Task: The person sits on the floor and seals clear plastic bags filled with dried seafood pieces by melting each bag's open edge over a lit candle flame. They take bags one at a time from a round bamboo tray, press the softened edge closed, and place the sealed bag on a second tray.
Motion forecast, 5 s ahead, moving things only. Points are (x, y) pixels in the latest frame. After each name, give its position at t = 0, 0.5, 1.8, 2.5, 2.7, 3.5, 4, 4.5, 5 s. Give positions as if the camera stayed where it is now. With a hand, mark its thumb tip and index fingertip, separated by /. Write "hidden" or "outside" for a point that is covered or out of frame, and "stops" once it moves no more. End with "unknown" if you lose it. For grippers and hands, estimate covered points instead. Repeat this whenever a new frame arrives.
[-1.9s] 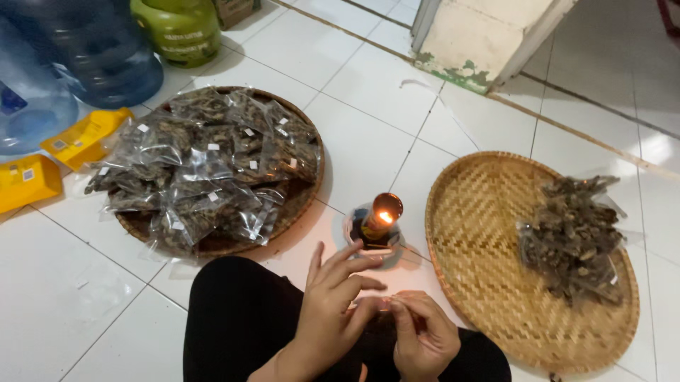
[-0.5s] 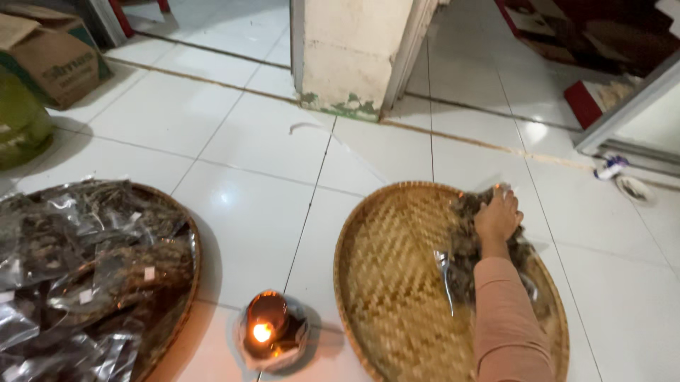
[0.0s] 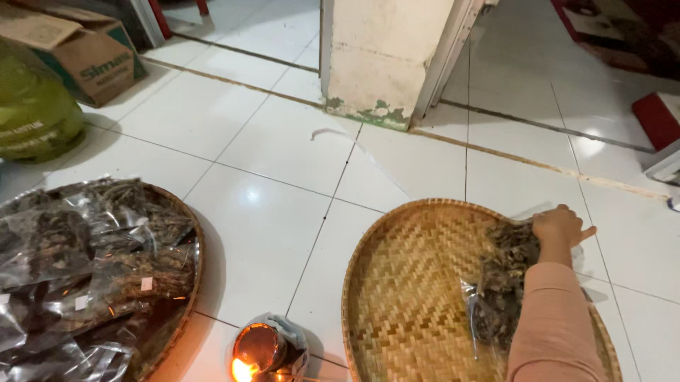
clear plastic bag of dried seafood: (523, 231) (505, 226) outside outside outside outside outside outside outside
right hand: (532, 207)/(553, 211) (543, 219)/(540, 218) outside outside outside unknown

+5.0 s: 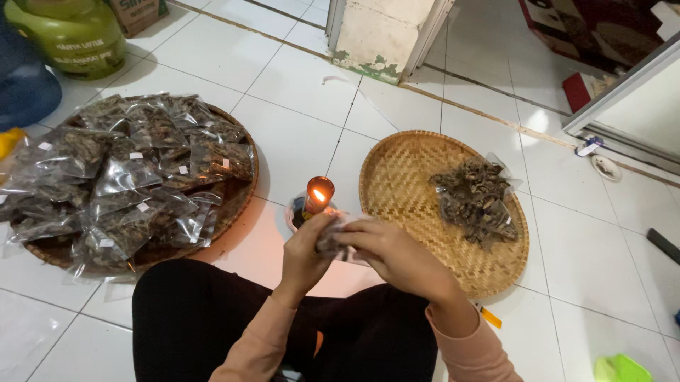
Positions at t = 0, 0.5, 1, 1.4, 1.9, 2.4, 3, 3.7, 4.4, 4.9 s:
clear plastic bag of dried seafood: (336, 240) (334, 244) (317, 249) (343, 260) (351, 246) (345, 246) (344, 243) (339, 253) (333, 272) (346, 260)
left hand: (340, 241)/(332, 213) (352, 252)/(341, 227) (312, 241)/(314, 225) (343, 245)/(343, 229) (329, 218)/(334, 212) (324, 215)/(329, 206) (322, 229)/(327, 218) (336, 238)/(336, 232) (329, 239)/(329, 236) (327, 238)/(329, 236)
right hand: (352, 255)/(336, 236) (364, 245)/(360, 237) (412, 319)/(432, 308) (403, 252)/(398, 220) (391, 215)/(386, 215) (380, 225)/(378, 214) (376, 227)/(373, 220) (354, 236)/(347, 230) (343, 238)/(339, 234) (369, 236)/(369, 234)

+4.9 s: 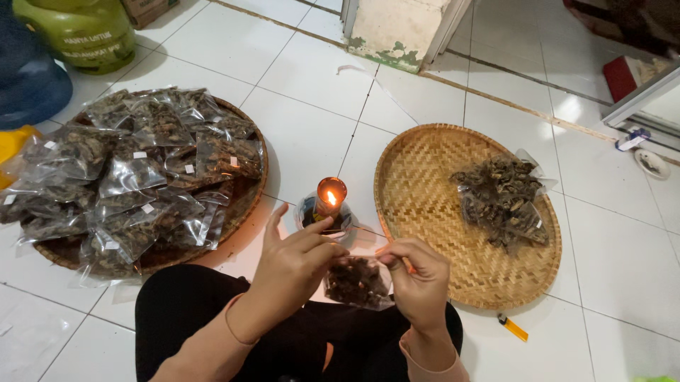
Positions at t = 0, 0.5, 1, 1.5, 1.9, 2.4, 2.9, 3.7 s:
clear plastic bag of dried seafood: (356, 281) (352, 274) (353, 282) (352, 265) (348, 273) (328, 272) (313, 267) (313, 269)
left hand: (335, 256)/(336, 255) (327, 254)/(332, 231) (350, 257)/(351, 254) (346, 248)/(344, 245) (327, 254)/(326, 247) (300, 233)/(303, 232) (278, 225)/(289, 228) (282, 228)/(284, 231)
right hand: (383, 253)/(383, 251) (387, 250)/(386, 251) (363, 261)/(365, 255) (371, 247)/(366, 241) (367, 247)/(363, 249) (349, 226)/(344, 227) (338, 220)/(333, 221) (330, 215)/(324, 218)

